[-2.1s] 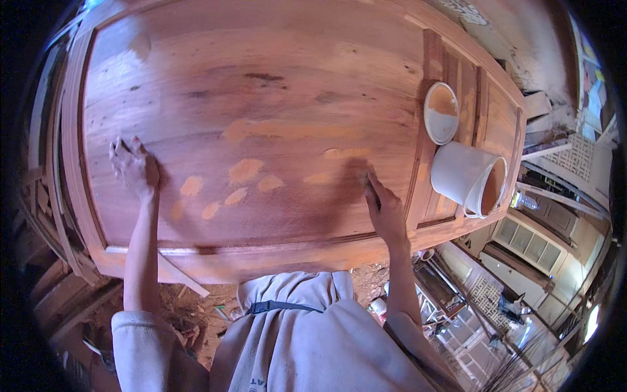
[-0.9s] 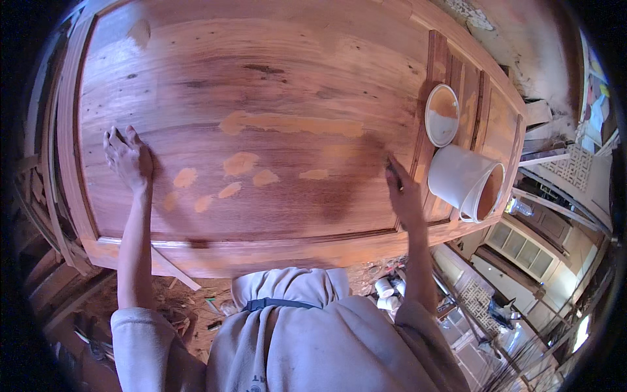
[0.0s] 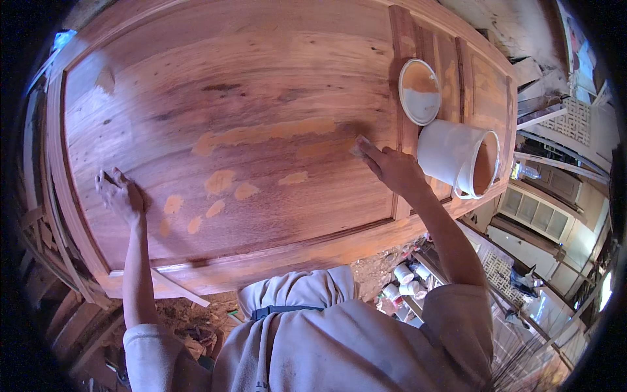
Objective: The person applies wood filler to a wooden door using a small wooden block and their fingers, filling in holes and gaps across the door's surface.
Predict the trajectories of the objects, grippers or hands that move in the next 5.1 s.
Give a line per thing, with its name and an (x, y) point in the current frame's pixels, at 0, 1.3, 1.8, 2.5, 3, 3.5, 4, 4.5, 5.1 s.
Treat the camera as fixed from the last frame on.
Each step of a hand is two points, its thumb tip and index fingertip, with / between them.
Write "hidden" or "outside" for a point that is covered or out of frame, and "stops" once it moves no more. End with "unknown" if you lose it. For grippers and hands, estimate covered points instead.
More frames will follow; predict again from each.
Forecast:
metal putty knife: (366, 150) (378, 157) (383, 162) (367, 150) (394, 152) (388, 162) (376, 168) (369, 169) (387, 152)
right hand: (366, 161)/(364, 142) (376, 164)/(382, 146) (381, 166)/(387, 149) (372, 160)/(361, 142) (397, 159)/(389, 143) (387, 164)/(389, 148) (377, 171)/(382, 156) (368, 176)/(375, 158) (388, 160)/(381, 142)

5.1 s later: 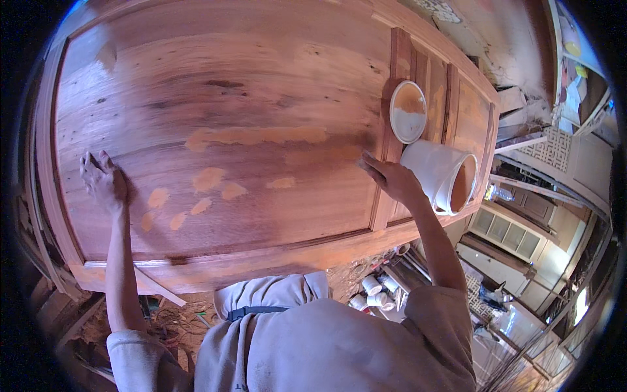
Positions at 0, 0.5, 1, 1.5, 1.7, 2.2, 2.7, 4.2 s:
metal putty knife: (372, 165) (376, 184) (280, 176) (274, 171) (271, 178) (256, 185) (246, 170) (310, 172)
right hand: (372, 172)/(367, 154) (366, 189)/(365, 173) (276, 183)/(288, 162) (269, 181)/(283, 159) (264, 189)/(277, 166) (250, 189)/(265, 165) (242, 187)/(256, 163) (311, 179)/(309, 159)

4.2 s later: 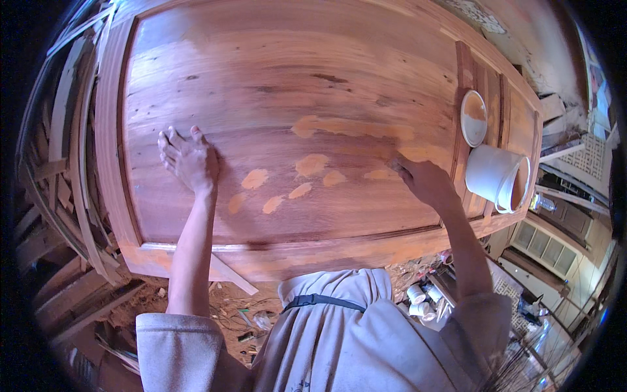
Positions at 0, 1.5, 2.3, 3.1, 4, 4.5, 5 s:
metal putty knife: (400, 167) (387, 272) (369, 253) (379, 279) (378, 253) (422, 212) (414, 204)
left hand: (194, 128)/(169, 128) (191, 124)/(165, 125) (290, 271)/(288, 264) (257, 273)/(250, 268) (286, 284)/(282, 282) (333, 281)/(329, 277) (362, 287)/(362, 285)
right hand: (401, 173)/(398, 156) (397, 258)/(387, 266) (373, 252)/(369, 247) (382, 268)/(381, 265) (379, 255)/(378, 254) (422, 218)/(417, 214) (416, 209)/(404, 213)

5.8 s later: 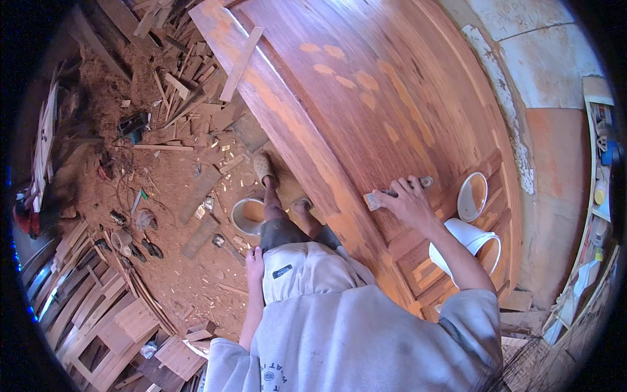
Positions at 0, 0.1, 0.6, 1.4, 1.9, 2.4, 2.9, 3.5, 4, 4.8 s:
right hand: (388, 204)/(378, 191) (385, 203)/(376, 192) (387, 200)/(377, 188) (389, 194)/(397, 194) (381, 192)/(390, 191) (382, 192)/(390, 192) (377, 192)/(385, 190) (394, 192)/(392, 191) (390, 201)/(376, 191) (387, 198)/(375, 188)

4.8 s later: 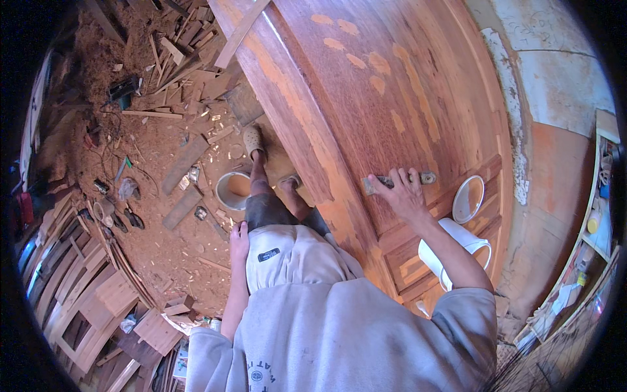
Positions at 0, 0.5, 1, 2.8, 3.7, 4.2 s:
right hand: (383, 189)/(373, 176) (379, 185)/(368, 174) (383, 180)/(372, 169) (376, 175)/(386, 174) (387, 189)/(382, 173) (381, 181)/(392, 182)

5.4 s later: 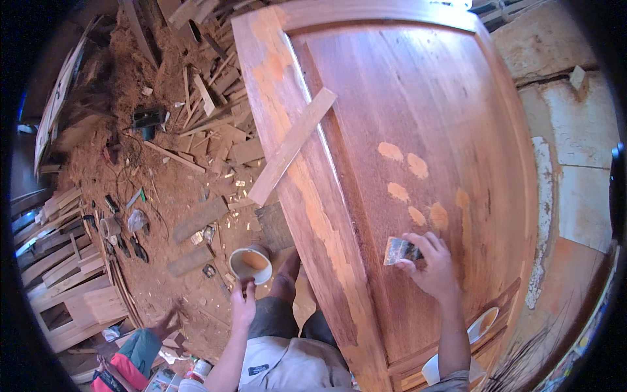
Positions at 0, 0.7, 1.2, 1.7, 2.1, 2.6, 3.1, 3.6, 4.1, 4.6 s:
metal putty knife: (411, 253) (391, 223) (391, 222) (403, 219) (401, 233) (394, 231) (394, 222) (400, 224) (392, 223) (392, 224)
left hand: (251, 284)/(252, 283) (294, 124)/(273, 95) (303, 105)/(284, 81) stops
right hand: (396, 264)/(407, 238) (372, 233)/(389, 221) (370, 229)/(385, 218) (387, 221)/(405, 212) (399, 236)/(408, 232) (378, 231)/(394, 231) (383, 220)/(399, 220) (391, 233)/(385, 212) (373, 232)/(388, 220) (370, 226)/(389, 220)

